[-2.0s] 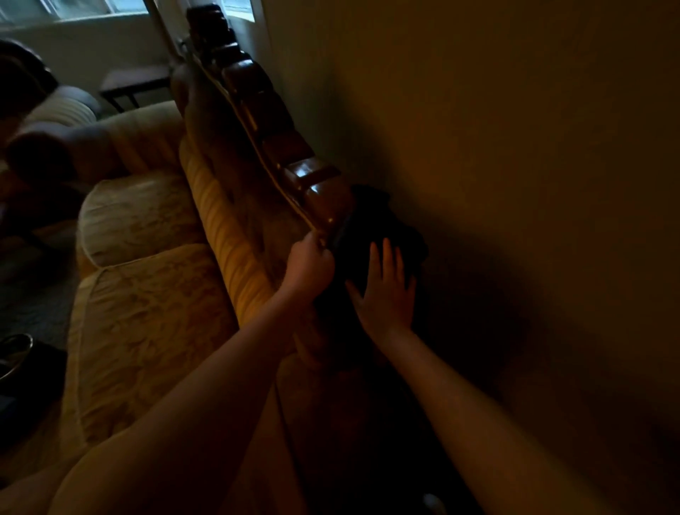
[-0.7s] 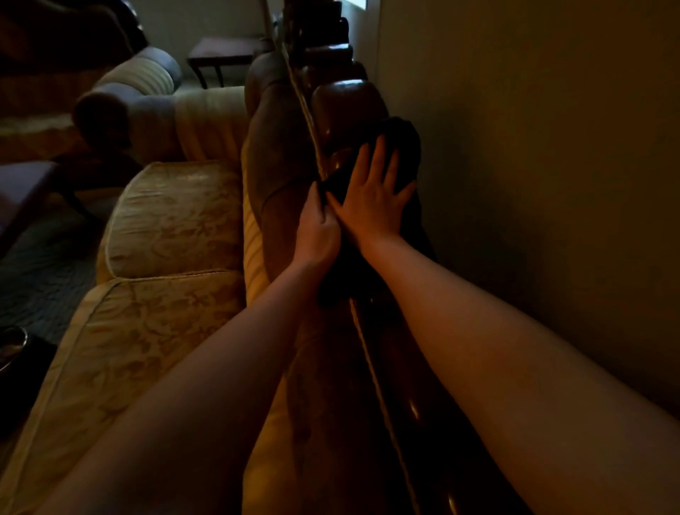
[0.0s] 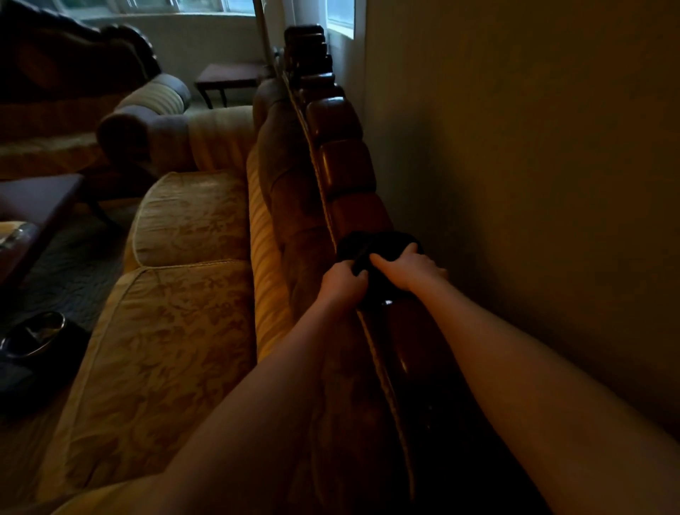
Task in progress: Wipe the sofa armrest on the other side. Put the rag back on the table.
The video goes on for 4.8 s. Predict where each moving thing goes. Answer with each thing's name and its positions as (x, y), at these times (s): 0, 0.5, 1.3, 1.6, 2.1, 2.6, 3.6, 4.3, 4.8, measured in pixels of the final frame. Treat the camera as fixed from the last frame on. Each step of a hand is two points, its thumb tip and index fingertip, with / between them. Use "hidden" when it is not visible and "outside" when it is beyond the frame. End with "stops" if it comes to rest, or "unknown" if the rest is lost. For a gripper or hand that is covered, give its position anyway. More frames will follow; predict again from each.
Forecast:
dark blue rag: (377, 265) (434, 380) outside outside outside outside hidden hidden hidden
left hand: (363, 269)/(359, 262) (428, 417)/(413, 362) outside outside outside outside unknown
right hand: (373, 255)/(414, 245) (444, 382)/(487, 354) outside outside outside outside unknown

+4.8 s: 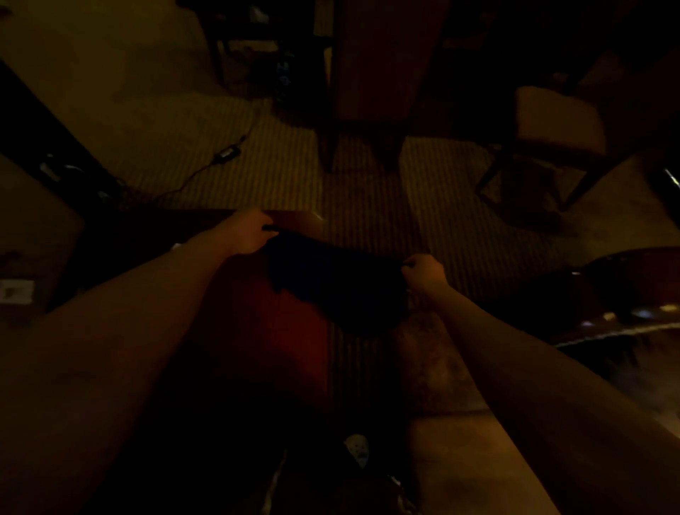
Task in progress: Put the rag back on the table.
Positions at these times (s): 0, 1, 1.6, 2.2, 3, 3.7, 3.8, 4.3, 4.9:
dark blue rag: (338, 280) (260, 175) (271, 235) (275, 236) (296, 229) (299, 232) (300, 229) (286, 195) (288, 229)
left hand: (277, 231)/(268, 246) (187, 178)/(198, 176) (217, 267)/(218, 267) (228, 237)/(209, 233) (283, 216)/(281, 215) (287, 239)/(285, 243) (287, 230)/(284, 232) (264, 198)/(267, 190) (263, 247)/(261, 243)
right hand: (405, 266)/(403, 266) (311, 154)/(316, 161) (315, 243)/(316, 246) (314, 218)/(325, 211) (326, 240)/(331, 239) (315, 238)/(320, 238) (314, 235)/(317, 238) (310, 203)/(307, 199) (298, 250)/(294, 249)

